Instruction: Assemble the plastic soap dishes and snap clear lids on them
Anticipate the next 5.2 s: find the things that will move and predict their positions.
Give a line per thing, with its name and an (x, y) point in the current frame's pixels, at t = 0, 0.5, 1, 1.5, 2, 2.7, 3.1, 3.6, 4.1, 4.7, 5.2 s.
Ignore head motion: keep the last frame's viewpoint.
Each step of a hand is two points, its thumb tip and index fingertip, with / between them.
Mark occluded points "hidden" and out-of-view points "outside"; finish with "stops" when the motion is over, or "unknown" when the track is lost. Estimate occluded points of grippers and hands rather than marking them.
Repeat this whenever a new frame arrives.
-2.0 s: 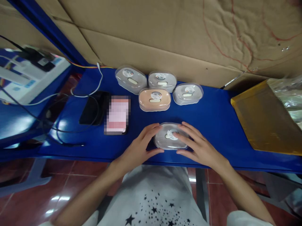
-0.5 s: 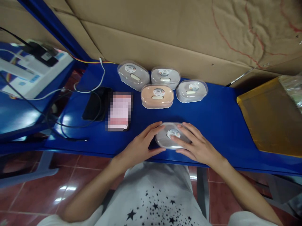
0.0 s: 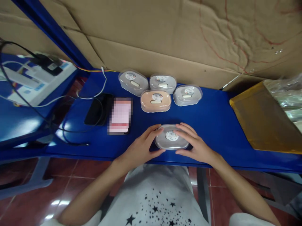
peach soap dish tray: (156, 102) (159, 102) (173, 122) (174, 123) (173, 118) (162, 104) stops
grey soap dish tray: (172, 138) (213, 121) (224, 117) (224, 117) (224, 117) (224, 117) (224, 117) (207, 117) (221, 98) (225, 96) (225, 96)
clear lid with sticker: (172, 136) (212, 118) (217, 114) (217, 114) (217, 114) (210, 116) (211, 106) (218, 109) stops
clear lid with sticker: (156, 99) (159, 99) (173, 119) (173, 111) (174, 106) (171, 106) stops
clear lid with sticker: (188, 94) (188, 94) (188, 94) (188, 94) (188, 94) (188, 94) (188, 94) (188, 94) (188, 94) (188, 94) (196, 92)
cream soap dish base: hidden hidden hidden (172, 131) (172, 131) (172, 131) (168, 135) (165, 131) (165, 138) stops
left hand: (163, 149)/(165, 129) (158, 112)/(163, 97) (172, 134)/(179, 115) (173, 136)/(178, 124) (171, 126)/(170, 123) (163, 114)/(166, 112) (173, 147)/(173, 138) (173, 126)/(170, 123) (173, 129)/(170, 126) stops
right hand: (176, 152)/(173, 131) (213, 129)/(215, 114) (179, 125)/(174, 110) (177, 124)/(175, 108) (182, 123)/(177, 112) (199, 126)/(198, 113) (216, 114)/(213, 103) (200, 125)/(201, 120) (214, 106)/(212, 100) (199, 94)/(195, 90) (196, 103)/(194, 90)

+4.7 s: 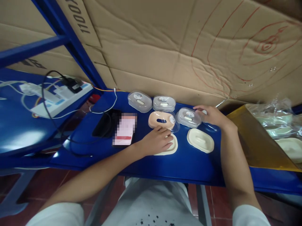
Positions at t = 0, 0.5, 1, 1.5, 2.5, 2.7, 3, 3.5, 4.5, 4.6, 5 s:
grey soap dish tray: (188, 118) (188, 118) (187, 116) (212, 122) (225, 134) stops
grey soap dish tray: (164, 104) (164, 104) (164, 104) (164, 104) (170, 113) (179, 114) (190, 109) (199, 108) (186, 114) (187, 113) (197, 111)
grey soap dish tray: (140, 102) (140, 102) (140, 102) (140, 102) (138, 100) (143, 105) (146, 105) (150, 109) (163, 104) (166, 104) (174, 109)
clear lid with sticker: (164, 102) (164, 102) (164, 102) (166, 102) (173, 105) (174, 106) (174, 106) (174, 106) (174, 106) hidden hidden
clear lid with sticker: (139, 100) (139, 100) (139, 100) (139, 100) (137, 97) (142, 103) (146, 102) (148, 99) (144, 101) stops
cream soap dish base: hidden hidden hidden hidden hidden (181, 118) (193, 113) (189, 127) stops
left hand: (172, 144)/(169, 141) (171, 144)/(169, 142) (168, 132)/(166, 134) (161, 109)/(164, 100) (154, 105)/(161, 101) (140, 109)/(150, 99) (147, 110)/(151, 96) (150, 102)/(152, 94) (162, 108)/(164, 105) (165, 110)/(167, 106) (176, 114)/(177, 110)
right hand: (194, 113)/(190, 110) (192, 121)/(190, 109) (184, 125)/(181, 118) (203, 121)/(201, 116) (175, 117)/(173, 115) (184, 113)/(182, 115) (195, 109)/(193, 113) (202, 108)/(202, 110) (188, 121)/(181, 117) (191, 118)/(184, 115) (199, 112)/(196, 107)

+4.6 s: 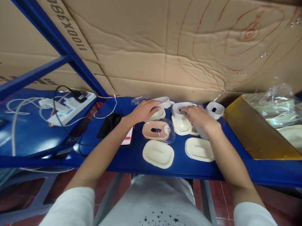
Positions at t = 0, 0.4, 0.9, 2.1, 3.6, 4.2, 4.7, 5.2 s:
peach soap dish tray: (156, 131) (156, 131) (156, 131) (156, 131) (146, 148) (148, 152) (144, 152) (146, 153)
grey soap dish tray: (183, 110) (193, 107) stops
grey soap dish tray: (160, 103) (168, 107) (171, 107) stops
cream soap dish base: (158, 154) (158, 154) (158, 154) (158, 154) (150, 155) (151, 152) (147, 153) (149, 153)
cream soap dish base: (155, 114) (155, 114) (155, 114) (155, 114) (155, 114) (155, 114) (148, 126) (158, 137)
left hand: (160, 108)/(162, 105) (171, 111)/(172, 108) (159, 159)/(160, 140) (177, 125)/(179, 116) (145, 162)/(142, 149) (145, 165)/(146, 152) (143, 165)/(135, 147) (145, 166)/(141, 147)
right hand: (187, 114)/(181, 112) (194, 107)/(191, 103) (166, 147)/(158, 136) (202, 119)/(198, 115) (163, 158)/(157, 158) (160, 139)/(152, 135) (153, 134)/(151, 134) (165, 148)/(158, 146)

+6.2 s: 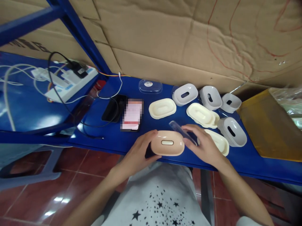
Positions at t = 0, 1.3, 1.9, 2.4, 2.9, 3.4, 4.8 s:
peach soap dish tray: (168, 143) (155, 142) (164, 114) (162, 107) stops
grey soap dish tray: (185, 95) (185, 95) (185, 95) (185, 95) (185, 95) (185, 95) (188, 138)
clear lid with sticker: (183, 132) (155, 140) (164, 112) (162, 105) stops
clear lid with sticker: (151, 87) (151, 87) (151, 87) (151, 87) (151, 87) (149, 84) (159, 133)
cream soap dish base: (162, 108) (168, 116) (188, 121) stops
left hand: (159, 155)/(157, 133) (148, 154)/(145, 137) (158, 122)/(161, 111) (150, 121)/(144, 104) (147, 93)/(149, 80) (151, 85)/(149, 82) (156, 144)/(157, 131)
right hand: (183, 140)/(181, 129) (175, 127)/(169, 121) (187, 128)/(184, 128) (187, 131)/(184, 130) (186, 132)/(183, 133) (197, 122)/(194, 119) (188, 151)/(183, 146)

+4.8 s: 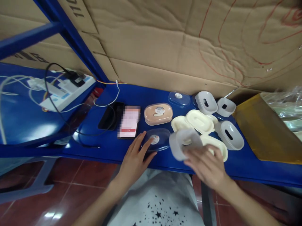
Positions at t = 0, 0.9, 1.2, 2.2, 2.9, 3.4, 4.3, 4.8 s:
grey soap dish tray: (186, 144) (168, 161) (167, 159) (174, 157) (168, 158) (164, 158) (158, 161) (169, 154)
clear lid with sticker: (157, 139) (160, 134) (160, 134) (160, 134) (160, 134) (160, 134) (181, 137) (169, 151)
cream soap dish base: (182, 125) (186, 128) (187, 137) (176, 176) (169, 160) (162, 159) (157, 161) hidden
left hand: (154, 150)/(154, 138) (159, 173)/(165, 163) (158, 172)/(162, 162) (171, 175)/(172, 161) (160, 174)/(163, 159) (159, 175)/(158, 156) (146, 173)/(153, 159) (159, 164)/(162, 145)
right hand: (187, 158)/(181, 153) (184, 139)/(183, 134) (194, 152)/(190, 146) (181, 175)/(181, 166) (180, 169)/(172, 164) (173, 169)/(168, 166) (183, 152)/(182, 142) (176, 166)/(167, 158)

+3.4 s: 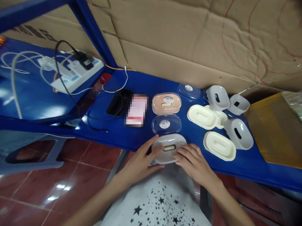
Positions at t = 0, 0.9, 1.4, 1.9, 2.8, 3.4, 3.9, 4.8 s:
grey soap dish tray: (239, 134) (239, 134) (239, 134) (239, 134) (239, 134) (239, 134) (239, 133) (186, 144)
grey soap dish tray: (169, 149) (163, 151) (174, 145) (173, 144) (173, 143) (168, 119) stops
clear lid with sticker: (166, 124) (187, 131) (174, 143) (173, 143) (174, 141) (168, 117) stops
cream soap dish base: (219, 146) (219, 146) (219, 146) (219, 146) (219, 146) (209, 145) (186, 145) (186, 147)
left hand: (163, 164)/(163, 147) (151, 161)/(158, 149) (164, 154)/(169, 136) (164, 154)/(169, 135) (164, 153)/(169, 135) (173, 147)/(181, 138) (173, 155)/(177, 150) (174, 153)/(181, 144)
right hand: (177, 160)/(172, 157) (189, 145)/(189, 135) (181, 158)/(173, 149) (181, 157)/(172, 151) (174, 158)/(170, 143) (199, 159)/(197, 149) (233, 141)/(240, 132) (191, 160)/(182, 153)

